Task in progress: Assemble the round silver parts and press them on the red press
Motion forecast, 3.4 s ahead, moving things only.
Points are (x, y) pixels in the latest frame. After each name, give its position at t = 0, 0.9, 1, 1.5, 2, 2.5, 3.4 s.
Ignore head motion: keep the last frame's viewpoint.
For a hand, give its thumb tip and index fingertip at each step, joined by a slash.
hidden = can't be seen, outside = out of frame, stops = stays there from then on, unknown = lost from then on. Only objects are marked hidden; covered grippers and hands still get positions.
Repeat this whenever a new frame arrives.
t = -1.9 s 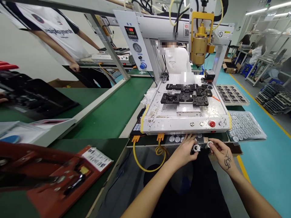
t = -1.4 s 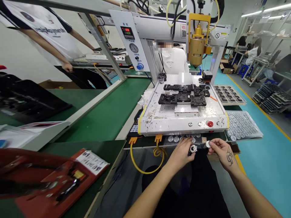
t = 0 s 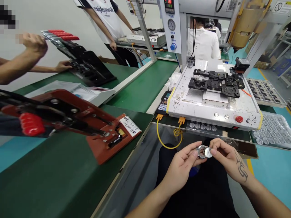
round silver watch case: (202, 152) (200, 150) (201, 151) (202, 150) (188, 141) (160, 109) (126, 93)
round silver back cover: (208, 153) (200, 151) (201, 152) (202, 150) (188, 141) (160, 110) (126, 93)
red-handled press lever: (32, 124) (32, 124) (32, 124) (32, 124) (32, 124) (102, 82) (108, 53)
left hand: (128, 153)/(131, 144) (129, 157)/(132, 147) (130, 158)/(133, 148) (127, 158)/(129, 143) (120, 156)/(119, 155) outside (42, 147)/(42, 146)
right hand: (139, 151)/(142, 158) (133, 154)/(137, 160) (133, 154)/(137, 160) (130, 157)/(128, 155) (120, 162)/(116, 147) (104, 145)/(96, 136) (57, 139)/(52, 133)

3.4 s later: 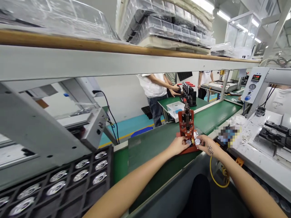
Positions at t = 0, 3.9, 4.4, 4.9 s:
round silver watch case: (197, 141) (206, 158) stops
round silver watch case: (189, 143) (143, 137) (259, 210) (268, 204)
left hand: (118, 148)/(117, 147) (52, 168)/(57, 167) (142, 189)/(154, 188) (162, 193)/(153, 177)

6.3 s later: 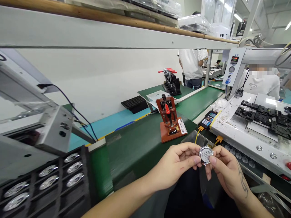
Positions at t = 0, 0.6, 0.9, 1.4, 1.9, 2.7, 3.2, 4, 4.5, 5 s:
round silver watch case: (206, 155) (204, 155) (200, 156) (199, 156) (204, 158) (184, 152) (110, 133) hidden hidden hidden
red-handled press lever: (167, 108) (167, 108) (167, 108) (167, 108) (167, 108) (167, 108) (167, 108) (167, 108) (173, 115) (168, 95)
left hand: (133, 162)/(133, 157) (134, 163)/(134, 159) (132, 162)/(133, 159) (131, 163)/(131, 160) (133, 161)/(130, 160) (121, 164)/(128, 162) (44, 181)/(53, 176) (30, 158)/(35, 155) (109, 113)/(98, 122) unknown
right hand: (137, 159)/(138, 163) (138, 161)/(139, 166) (138, 164)/(139, 170) (137, 164)/(137, 168) (141, 161)/(137, 167) (124, 166)/(124, 170) (110, 177)/(107, 167) (121, 173)/(122, 173) (139, 175)/(139, 176) (144, 173)/(142, 173)

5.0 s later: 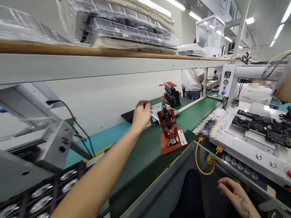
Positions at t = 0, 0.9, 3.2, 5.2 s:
round silver watch case: (173, 142) (175, 150) hidden hidden
right hand: (147, 185)/(145, 186) (139, 175)/(134, 182) unknown

